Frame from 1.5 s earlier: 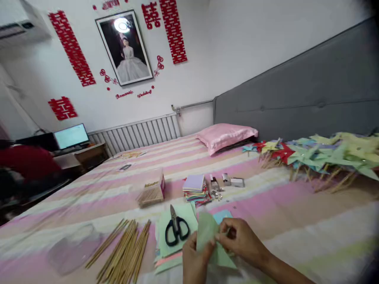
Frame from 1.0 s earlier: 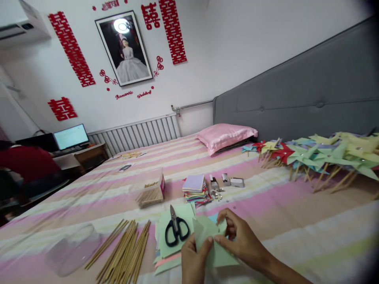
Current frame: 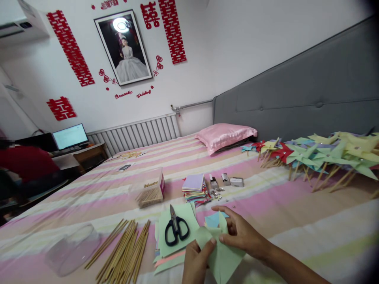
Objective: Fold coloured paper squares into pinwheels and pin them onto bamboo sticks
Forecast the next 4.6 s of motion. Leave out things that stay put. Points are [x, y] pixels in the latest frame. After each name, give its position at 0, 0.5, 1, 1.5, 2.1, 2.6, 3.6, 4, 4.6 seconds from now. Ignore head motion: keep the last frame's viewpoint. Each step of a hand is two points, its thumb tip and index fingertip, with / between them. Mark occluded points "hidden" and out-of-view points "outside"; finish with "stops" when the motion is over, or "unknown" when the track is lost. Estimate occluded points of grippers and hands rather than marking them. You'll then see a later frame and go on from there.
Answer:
light green paper pinwheel: [219, 247] [218, 248] [216, 250] [217, 251] [217, 251] [217, 250] [215, 247] [200, 238] [200, 238]
left hand: [214, 239]/[218, 244] [214, 240]/[216, 244] [215, 239]/[214, 245] [214, 236]/[216, 244] [214, 237]/[216, 244] [216, 239]/[217, 243] [213, 239]/[213, 240] [199, 232]/[197, 231] [200, 231]/[198, 227]
right hand: [218, 238]/[213, 210] [221, 238]/[213, 212] [220, 241]/[217, 242] [220, 242]/[218, 244] [222, 241]/[219, 242] [220, 240]/[219, 243] [221, 220]/[221, 200] [220, 252]/[211, 248] [215, 253]/[205, 250]

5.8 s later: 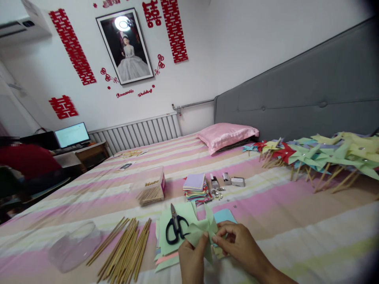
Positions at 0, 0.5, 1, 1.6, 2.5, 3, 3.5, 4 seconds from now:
light green paper pinwheel: [206, 231] [207, 230] [208, 230] [208, 233] [219, 253] [222, 260] [215, 245] [215, 243]
left hand: [209, 231]/[208, 233] [211, 230]/[211, 236] [212, 232]/[213, 238] [209, 231]/[208, 231] [220, 253]/[218, 255] [222, 265]/[219, 268] [213, 241]/[212, 248] [213, 240]/[212, 246]
right hand: [212, 238]/[216, 247] [213, 236]/[216, 246] [213, 234]/[218, 247] [214, 235]/[221, 230] [225, 257]/[216, 233] [228, 269]/[216, 239] [220, 247]/[216, 218] [219, 231]/[217, 218]

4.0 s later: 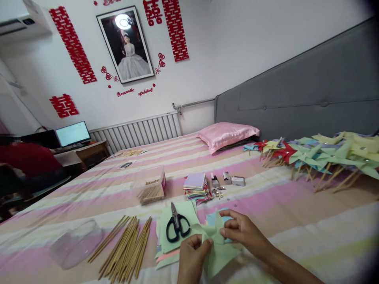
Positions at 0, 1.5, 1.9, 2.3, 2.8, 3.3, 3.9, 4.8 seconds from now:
light green paper pinwheel: [216, 241] [204, 229] [205, 228] [206, 228] [208, 228] [201, 229] [204, 233] [205, 232]
left hand: [213, 238]/[213, 244] [206, 230]/[207, 236] [207, 229]/[209, 236] [208, 230]/[209, 235] [211, 230]/[212, 240] [202, 228]/[203, 232] [202, 230]/[204, 234] [202, 231]/[206, 236]
right hand: [220, 229]/[218, 217] [211, 235]/[215, 242] [213, 235]/[218, 241] [213, 234]/[219, 241] [214, 234]/[220, 242] [216, 225]/[217, 223] [238, 206]/[234, 206] [236, 203]/[237, 207]

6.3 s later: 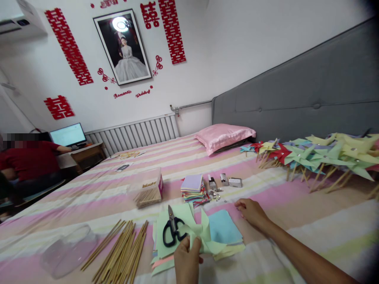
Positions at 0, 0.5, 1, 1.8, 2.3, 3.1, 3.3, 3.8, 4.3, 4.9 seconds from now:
light green paper pinwheel: [202, 236] [202, 236] [203, 235] [203, 236] [202, 235] [208, 233] stops
small metal pin: hidden hidden hidden [238, 211] [226, 207] [210, 240] stops
left hand: [199, 235]/[202, 241] [199, 235]/[203, 241] [200, 235]/[204, 241] [199, 235]/[202, 243] [198, 234]/[202, 238] [212, 237]/[214, 239] [212, 237]/[214, 240] [212, 237]/[215, 240] [212, 237]/[215, 240] [213, 238]/[214, 246]
right hand: [235, 204]/[236, 207] [234, 207]/[237, 210] [235, 205]/[236, 210] [237, 209]/[238, 210] [230, 210]/[228, 213] [213, 239]/[210, 244] [213, 239]/[214, 246] [214, 237]/[215, 247] [214, 237]/[216, 249] [214, 237]/[218, 248]

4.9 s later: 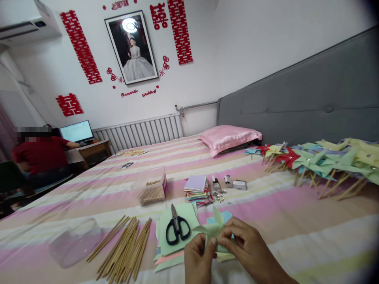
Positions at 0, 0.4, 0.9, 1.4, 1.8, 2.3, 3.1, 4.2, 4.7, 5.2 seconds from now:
light green paper pinwheel: [214, 232] [215, 234] [213, 233] [214, 232] [214, 232] [215, 232] [220, 235] stops
right hand: [220, 237]/[223, 249] [221, 235]/[224, 243] [218, 237]/[219, 244] [220, 237]/[221, 248] [220, 238]/[222, 247] [222, 237]/[225, 224] [222, 241]/[218, 243] stops

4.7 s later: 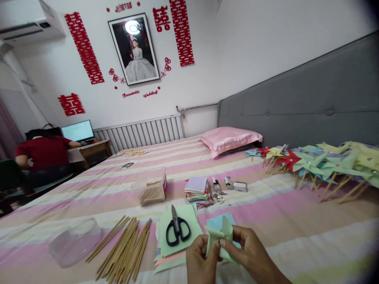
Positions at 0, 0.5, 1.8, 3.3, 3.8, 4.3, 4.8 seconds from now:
light green paper pinwheel: [220, 238] [220, 238] [220, 241] [223, 244] [223, 245] [224, 250] [226, 263]
bamboo stick: hidden hidden hidden hidden [149, 243] [175, 226] [212, 242]
left hand: [222, 239]/[221, 244] [221, 240]/[221, 246] [222, 243]/[219, 250] [142, 248]/[140, 252] [149, 246]/[146, 253] [173, 233]/[175, 238] [209, 250]/[210, 257]
right hand: [220, 240]/[216, 242] [220, 242]/[218, 244] [220, 242]/[219, 245] [222, 240]/[220, 243] [221, 242]/[220, 245] [220, 251]/[219, 254] [226, 257]/[227, 261]

